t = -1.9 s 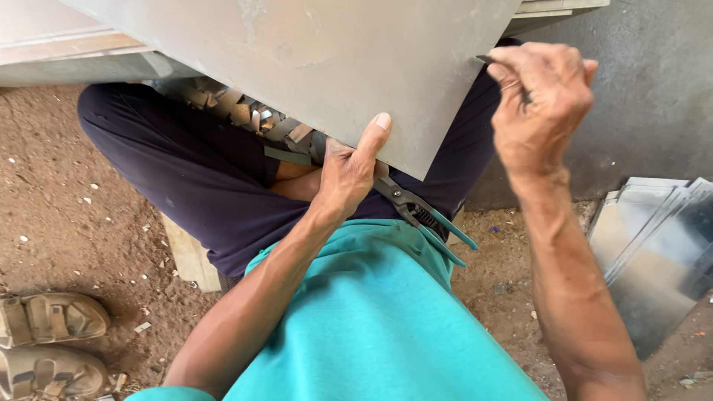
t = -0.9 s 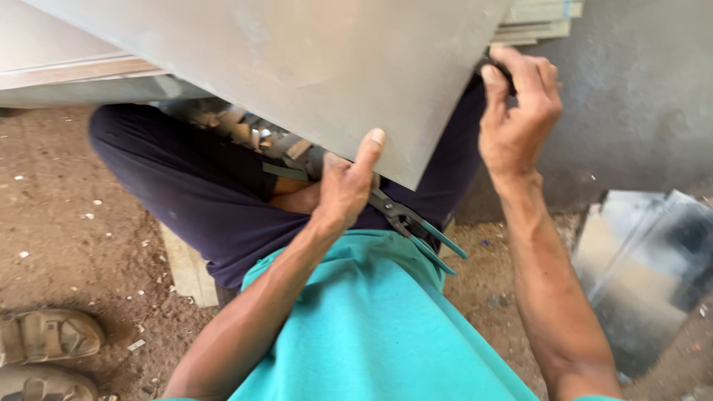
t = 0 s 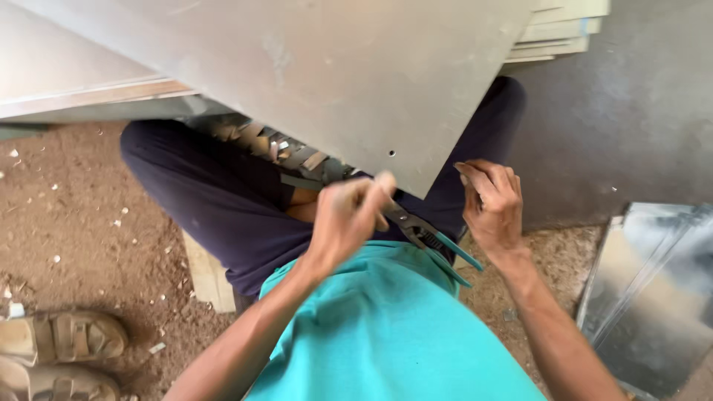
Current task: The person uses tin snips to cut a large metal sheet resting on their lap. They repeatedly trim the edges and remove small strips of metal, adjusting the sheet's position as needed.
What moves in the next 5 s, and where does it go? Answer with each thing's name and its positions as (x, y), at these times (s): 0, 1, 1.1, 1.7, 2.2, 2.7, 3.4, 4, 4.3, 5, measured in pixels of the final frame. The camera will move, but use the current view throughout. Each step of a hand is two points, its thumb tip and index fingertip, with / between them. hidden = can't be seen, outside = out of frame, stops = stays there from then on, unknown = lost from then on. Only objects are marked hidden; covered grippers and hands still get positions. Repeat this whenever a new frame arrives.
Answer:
large metal sheet: (329, 69) (329, 69) (329, 69) (372, 65) (441, 37) (439, 48) (289, 89) (244, 86) (253, 84) (266, 77)
teal-handled tin snips: (423, 233) (381, 208) (387, 206) (539, 211) (518, 171) (525, 158) (350, 211) (214, 211) (204, 209) (179, 190)
left hand: (393, 166)/(387, 198) (324, 353)/(318, 307) (322, 335)/(318, 292) (395, 118)/(400, 127) (499, 118)/(497, 113) (496, 123)/(494, 119) (241, 143)/(248, 152) (238, 174)/(250, 175) (245, 178)/(253, 182) (247, 182)/(251, 184)
right hand: (457, 174)/(454, 164) (448, 256)/(449, 218) (447, 253)/(453, 220) (486, 262)/(478, 245) (468, 243)/(450, 213) (480, 234)/(466, 225) (439, 249)/(420, 233) (361, 225)/(349, 217) (355, 223)/(347, 220) (343, 205)/(343, 204)

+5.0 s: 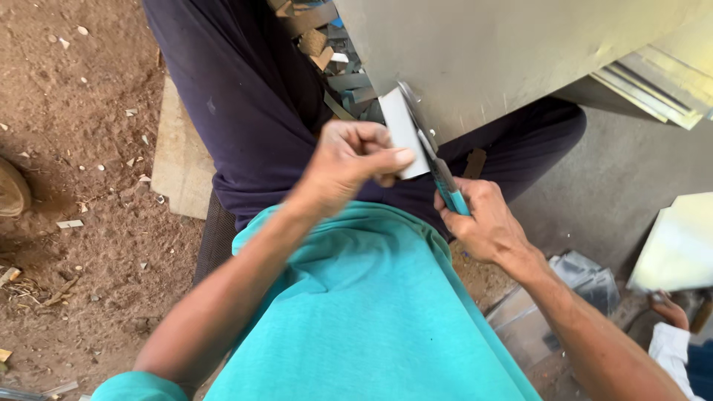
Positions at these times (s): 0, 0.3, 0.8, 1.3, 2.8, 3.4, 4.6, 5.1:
large metal sheet: (501, 53) (483, 46) outside outside (579, 68) (477, 20) (456, 7) (456, 7)
teal-handled tin snips: (435, 159) (438, 183) (427, 166) (350, 109) (551, 222) (449, 187) (471, 221) (471, 221)
rectangular metal offcut: (403, 134) (335, 97) hidden hidden hidden hidden hidden hidden
left hand: (407, 151)/(402, 153) (347, 109)/(344, 89) (306, 75)/(313, 80) (226, 76)/(234, 48) (584, 179)/(575, 181) (443, 84)/(433, 73) (395, 141)/(395, 116) (433, 178)/(438, 169)
right hand: (450, 216)/(445, 212) (452, 230)/(449, 229) (453, 216)/(435, 196) (407, 161)/(387, 148) (457, 244)/(456, 230) (436, 240)/(444, 227) (399, 294)/(411, 286) (415, 302)/(434, 297)

